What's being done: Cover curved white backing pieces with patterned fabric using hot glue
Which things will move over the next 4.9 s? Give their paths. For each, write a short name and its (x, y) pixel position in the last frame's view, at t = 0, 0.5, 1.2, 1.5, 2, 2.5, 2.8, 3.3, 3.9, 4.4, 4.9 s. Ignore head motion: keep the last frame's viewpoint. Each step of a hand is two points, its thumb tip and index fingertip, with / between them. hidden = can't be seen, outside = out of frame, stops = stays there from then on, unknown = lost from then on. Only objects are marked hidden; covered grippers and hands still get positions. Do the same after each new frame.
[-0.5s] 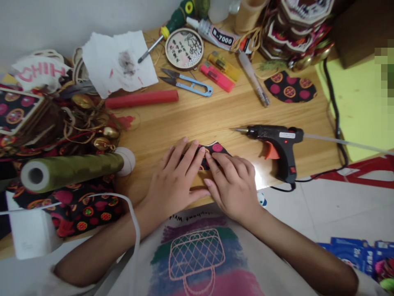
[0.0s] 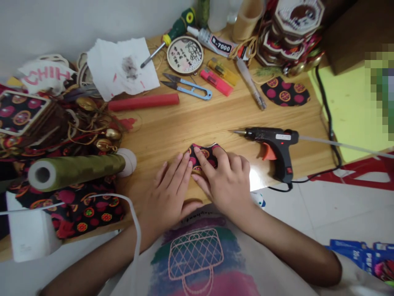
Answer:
curved white backing piece with patterned fabric: (205, 155) (205, 156) (206, 158) (202, 160) (201, 170) (195, 168) (199, 173) (201, 169) (204, 174) (193, 186) (204, 220)
left hand: (204, 200)/(193, 163) (202, 204)/(195, 166) (215, 203)/(209, 164) (201, 183)/(185, 152) (200, 178)/(184, 155) (193, 180)/(183, 158) (199, 183)/(188, 164) (202, 187)/(196, 166) (198, 186)/(194, 167) (196, 185)/(185, 165) (207, 221)/(198, 199)
right hand: (192, 174)/(196, 149) (204, 176)/(214, 151) (212, 180)/(217, 156) (216, 182)/(214, 160) (211, 188)/(213, 161) (193, 186)/(200, 150) (197, 193)/(200, 156) (204, 191)/(205, 156) (210, 185)/(209, 157) (200, 206)/(209, 174) (219, 210)/(208, 208)

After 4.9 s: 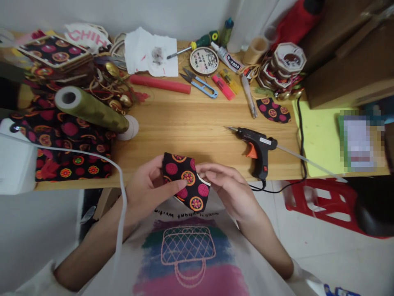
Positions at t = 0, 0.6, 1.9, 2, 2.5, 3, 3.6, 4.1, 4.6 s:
curved white backing piece with patterned fabric: (187, 180) (189, 188) (172, 235) (173, 235) (179, 229) (186, 215) (188, 205) (184, 208) (185, 207)
left hand: (189, 182)/(186, 166) (194, 190)/(193, 175) (177, 237)/(174, 215) (178, 235)/(175, 214) (186, 231)/(179, 207) (192, 215)/(186, 193) (196, 210)/(187, 186) unknown
right hand: (202, 173)/(193, 170) (200, 179)/(200, 181) (204, 214)/(208, 229) (202, 220)/(209, 228) (205, 216)/(209, 205) (211, 202)/(219, 206) (217, 188)/(211, 182) (207, 197)/(197, 192) (206, 192)/(196, 194)

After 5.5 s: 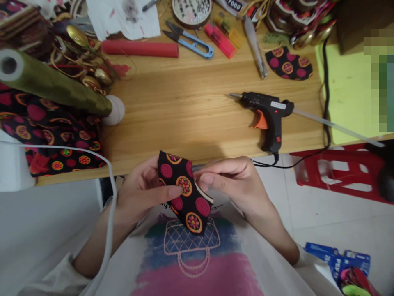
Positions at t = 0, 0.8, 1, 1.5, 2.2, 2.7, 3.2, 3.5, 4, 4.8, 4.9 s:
curved white backing piece with patterned fabric: (184, 191) (190, 177) (190, 179) (134, 121) (133, 105) (136, 97) (206, 115) (224, 129) (224, 113) (200, 110) (199, 109)
left hand: (190, 188)/(182, 173) (198, 179)/(193, 164) (197, 179)/(192, 160) (131, 112)/(143, 104) (126, 95)/(140, 93) (123, 86)/(143, 87) (172, 54)/(192, 133) (220, 126)/(210, 148) (229, 118)/(219, 129) (200, 106)/(193, 131) (203, 114)/(195, 131)
right hand: (197, 180)/(197, 175) (204, 166)/(202, 176) (212, 150)/(215, 166) unknown

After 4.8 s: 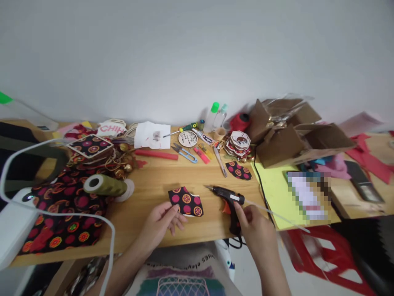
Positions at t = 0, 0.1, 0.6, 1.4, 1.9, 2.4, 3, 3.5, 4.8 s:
curved white backing piece with patterned fabric: (186, 202) (186, 201) (187, 205) (192, 204) (182, 204) (186, 194) (186, 192) stops
black hot glue gun: (231, 199) (230, 198) (229, 196) (231, 195) (233, 196) (221, 201) (219, 204) (220, 203) (218, 196)
left hand: (186, 204)/(180, 214) (187, 209)/(181, 213) (183, 221)/(187, 226) (194, 206)/(197, 211) (168, 198)/(179, 198) (178, 195)/(177, 192) (175, 193)/(182, 193) (178, 195)/(181, 193) (174, 194)/(181, 192)
right hand: (234, 204)/(240, 217) (231, 206)/(240, 217) (219, 205)/(236, 208) (222, 205)/(237, 209) (223, 209)/(236, 214) (211, 214)/(228, 215) (211, 214)/(222, 210) (212, 214)/(223, 209) (213, 209)/(220, 201)

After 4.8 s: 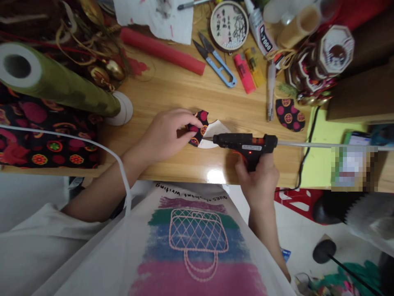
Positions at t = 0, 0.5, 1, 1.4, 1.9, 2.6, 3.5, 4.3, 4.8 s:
black hot glue gun: (249, 145) (251, 142) (253, 138) (254, 135) (254, 138) (253, 142) (251, 144) (253, 144) (254, 144)
right hand: (239, 158)/(249, 150) (239, 156)/(251, 150) (240, 152)/(252, 147) (245, 152)/(254, 145) (245, 153)/(253, 147) (248, 157)/(255, 151) (243, 156)/(253, 152) (246, 158)/(255, 152) (248, 159)/(255, 153)

